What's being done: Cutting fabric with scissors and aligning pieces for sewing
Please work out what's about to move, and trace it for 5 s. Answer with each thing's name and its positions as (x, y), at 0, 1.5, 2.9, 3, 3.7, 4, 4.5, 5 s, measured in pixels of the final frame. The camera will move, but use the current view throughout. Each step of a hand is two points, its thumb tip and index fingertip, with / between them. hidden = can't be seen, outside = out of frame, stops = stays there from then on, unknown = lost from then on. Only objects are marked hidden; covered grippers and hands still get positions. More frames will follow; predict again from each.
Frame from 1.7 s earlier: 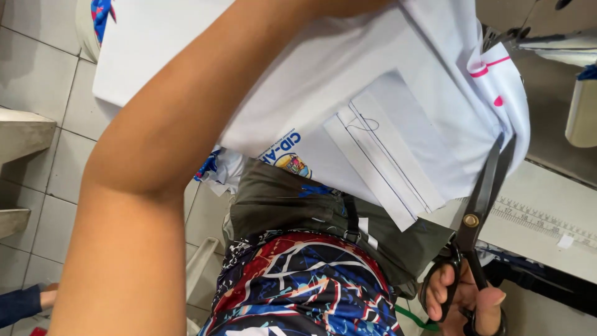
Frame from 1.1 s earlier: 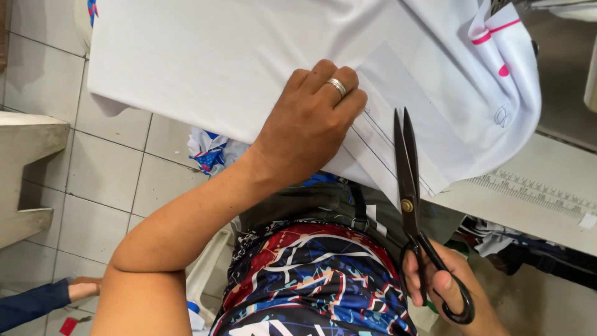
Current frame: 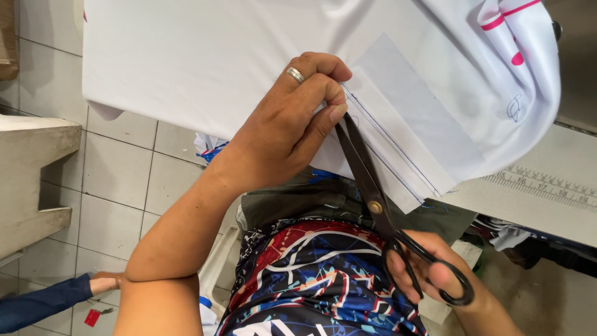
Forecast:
black tailor's scissors: (376, 209) (485, 257) (453, 226) (455, 226) (431, 199) (433, 198) (418, 196) (395, 197)
white printed jersey fabric: (326, 61) (358, 95) (329, 90) stops
left hand: (337, 105)/(334, 116) (410, 192)/(433, 129) (363, 159)/(371, 75) (362, 158)/(370, 76) (352, 156)/(355, 58) stops
right hand: (439, 268)/(403, 273) (491, 332)/(524, 315) (469, 293)/(503, 295) (472, 295)/(504, 295) (456, 268)/(480, 270) (450, 266)/(486, 269) (432, 260)/(459, 266) (407, 261)/(424, 273)

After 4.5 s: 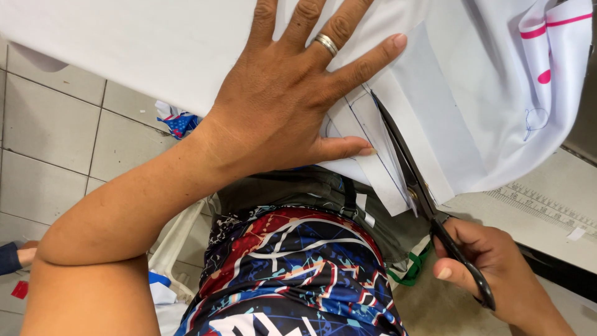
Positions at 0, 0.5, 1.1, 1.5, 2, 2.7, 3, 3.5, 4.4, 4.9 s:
black tailor's scissors: (422, 196) (402, 197) (401, 202) (414, 204) (448, 264) (425, 235) (422, 236) (421, 222) (414, 205) (409, 187)
white printed jersey fabric: (345, 70) (345, 70) (345, 70) (352, 64) (353, 68) (356, 76) (355, 80) (355, 80) (348, 66) (346, 56)
right hand: (432, 263)/(453, 268) (415, 267)/(422, 276) (410, 270)/(420, 282) (443, 289)/(431, 281) (496, 331)/(460, 327) (439, 308)/(436, 294) (427, 302)/(449, 305) (422, 294)/(441, 290) (403, 275)/(430, 278) (399, 264)/(427, 271)

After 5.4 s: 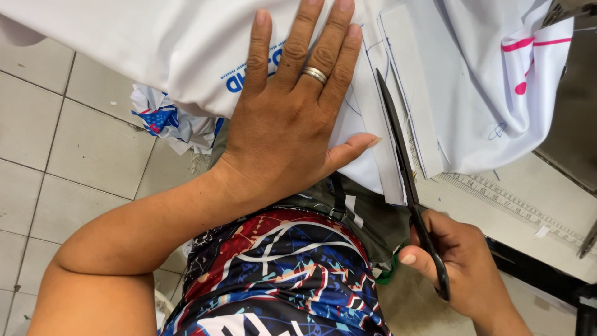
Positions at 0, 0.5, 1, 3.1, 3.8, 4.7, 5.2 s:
black tailor's scissors: (407, 174) (409, 166) (417, 160) (439, 137) (528, 188) (424, 200) (424, 187)
white printed jersey fabric: (364, 58) (364, 58) (364, 58) (376, 96) (380, 88) (372, 92) (369, 68)
left hand: (379, 136)/(359, 26) (377, 137)/(358, 27) (373, 138)/(358, 28) (471, 83)/(433, 79) (429, 198)/(426, 147) (381, 127)/(362, 103) (373, 97)/(360, 98)
right hand: (400, 249)/(428, 255) (407, 243)/(437, 246) (423, 233)/(449, 241) (415, 210)/(482, 211) (489, 240)/(505, 244) (459, 277)/(449, 273) (463, 258)/(444, 260)

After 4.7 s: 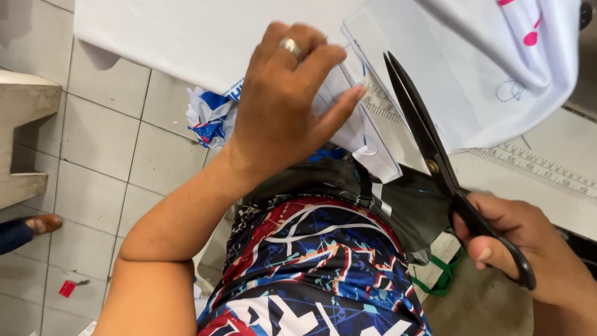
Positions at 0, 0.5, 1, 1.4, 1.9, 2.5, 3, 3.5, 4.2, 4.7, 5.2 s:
black tailor's scissors: (437, 168) (438, 156) (433, 166) (438, 169) (413, 159) (406, 144) (408, 132) (417, 133) (426, 166) (434, 150) (419, 132)
white printed jersey fabric: (340, 47) (342, 29) (354, 18) (360, 21) (360, 11) (345, 11) (341, 3) (332, 5) (324, 22) (311, 21) (310, 48)
left hand: (365, 85)/(339, 62) (358, 60)/(343, 61) (369, 55)/(355, 58) (359, 57)/(356, 60) (353, 55)/(352, 62) (345, 65)/(345, 68) (341, 65)/(336, 72) (335, 72)/(327, 71) (323, 69)/(320, 88) (307, 63)/(307, 69) (306, 39)/(297, 64)
right hand: (475, 242)/(474, 248) (479, 223)/(468, 234) (480, 229)/(474, 245) (484, 233)/(476, 249) (471, 213)/(464, 240) (448, 200)/(449, 223) (454, 192)/(453, 211) (470, 206)/(462, 214) (470, 240)/(459, 243) (414, 223)/(468, 199) (398, 200)/(462, 189)

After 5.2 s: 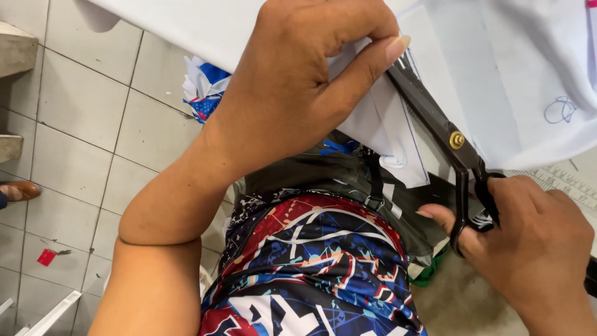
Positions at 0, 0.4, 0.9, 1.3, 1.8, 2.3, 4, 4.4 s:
white printed jersey fabric: (392, 47) (386, 44) (392, 22) (400, 10) (401, 6) (402, 9) (399, 19) (451, 29)
left hand: (399, 37)/(375, 66) (386, 35)/(362, 65) (381, 44)/(374, 58) (385, 52)/(379, 64) (387, 53)/(382, 65) (386, 62)/(381, 74) outside (445, 82)/outside
right hand: (424, 212)/(496, 208) (420, 210)/(485, 213) (416, 204)/(480, 211) (412, 205)/(478, 209) (420, 202)/(477, 214) (419, 199)/(480, 213) outside (532, 186)/(532, 191)

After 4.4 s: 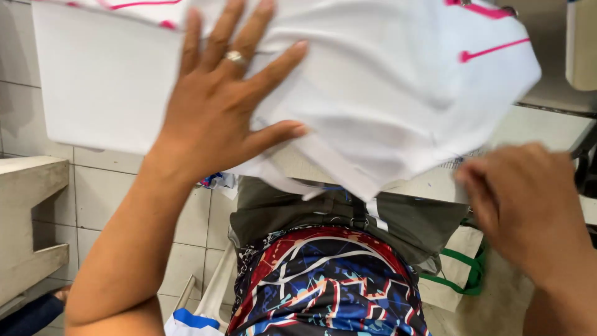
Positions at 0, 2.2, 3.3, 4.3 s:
white printed jersey fabric: (303, 89) (238, 65) (233, 83) (238, 83)
left hand: (310, 129)/(306, 43) (200, 37)/outside (270, 120)/(253, 93) (269, 123)/(253, 93)
right hand: (462, 177)/(467, 181) (308, 154)/(315, 86) (337, 70)/(339, 51) (334, 66)/(339, 49)

